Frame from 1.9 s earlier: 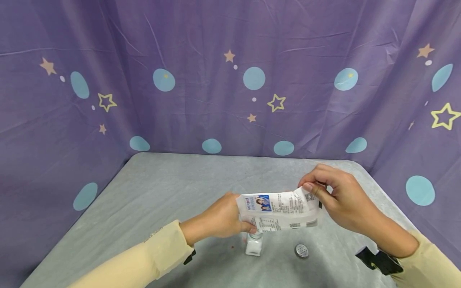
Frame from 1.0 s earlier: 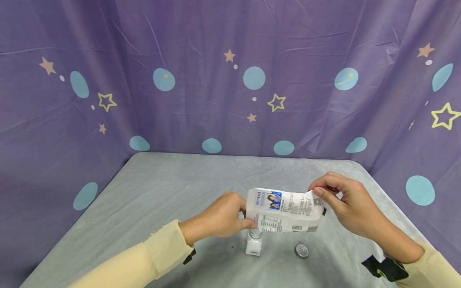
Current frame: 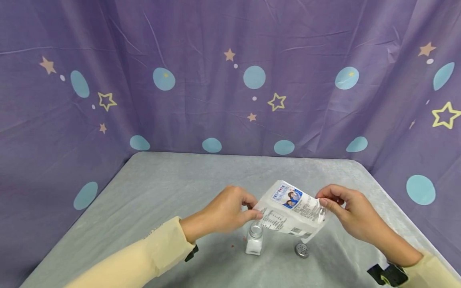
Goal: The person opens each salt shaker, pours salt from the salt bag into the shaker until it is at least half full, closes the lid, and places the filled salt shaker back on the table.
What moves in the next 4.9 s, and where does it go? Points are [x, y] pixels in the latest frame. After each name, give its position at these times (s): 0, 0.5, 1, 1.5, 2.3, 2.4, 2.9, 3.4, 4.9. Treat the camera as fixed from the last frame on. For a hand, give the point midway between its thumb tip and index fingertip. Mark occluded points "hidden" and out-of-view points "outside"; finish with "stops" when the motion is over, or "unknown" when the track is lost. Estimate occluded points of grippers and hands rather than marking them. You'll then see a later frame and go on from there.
white printed salt bag: [290, 211] [292, 212] [293, 214] [292, 216] [289, 215] [287, 214] [282, 205] [276, 201] [272, 202]
left hand: [256, 218] [259, 214] [262, 211] [267, 207] [270, 201] [269, 199] [264, 188] stops
right hand: [313, 201] [312, 208] [310, 213] [309, 220] [299, 219] [297, 218] [288, 213] [283, 209] [279, 211]

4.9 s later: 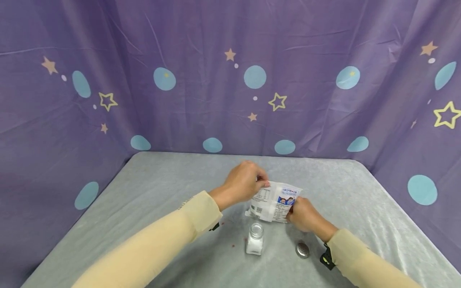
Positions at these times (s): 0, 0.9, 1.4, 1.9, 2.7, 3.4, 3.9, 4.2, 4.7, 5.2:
left hand: [264, 185] [265, 182] [254, 178] [243, 186] [238, 205] [237, 213] [236, 216] [236, 218] [236, 220] [236, 224]
right hand: [280, 211] [280, 217] [283, 216] [286, 215] [286, 220] [290, 233] [294, 248] [295, 251] [296, 255] [294, 251]

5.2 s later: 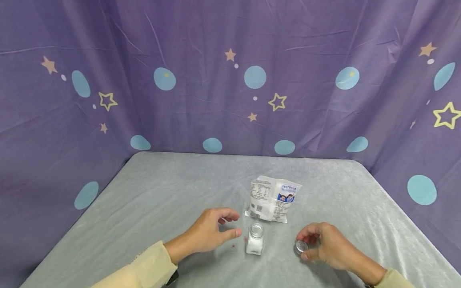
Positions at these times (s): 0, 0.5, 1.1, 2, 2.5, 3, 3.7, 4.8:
perforated metal shaker lid: [301, 246] [298, 239] [294, 233] [288, 231] [285, 230] [281, 229] [277, 228] [268, 226]
left hand: [236, 224] [240, 231] [246, 236] [251, 240] [253, 242] [253, 243] stops
right hand: [294, 251] [289, 242] [285, 235] [279, 231] [277, 231] [274, 230] [269, 230] [259, 230]

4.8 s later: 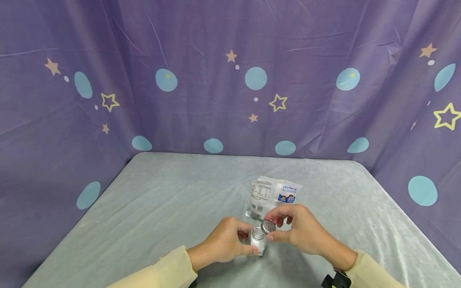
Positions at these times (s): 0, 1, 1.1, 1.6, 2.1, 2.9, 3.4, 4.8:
perforated metal shaker lid: [269, 226] [262, 227] [261, 228] [259, 229] [260, 230] [269, 229] [273, 231] [274, 230]
right hand: [260, 230] [253, 231] [252, 231] [251, 233] [253, 234] [262, 233] [265, 235] [265, 234]

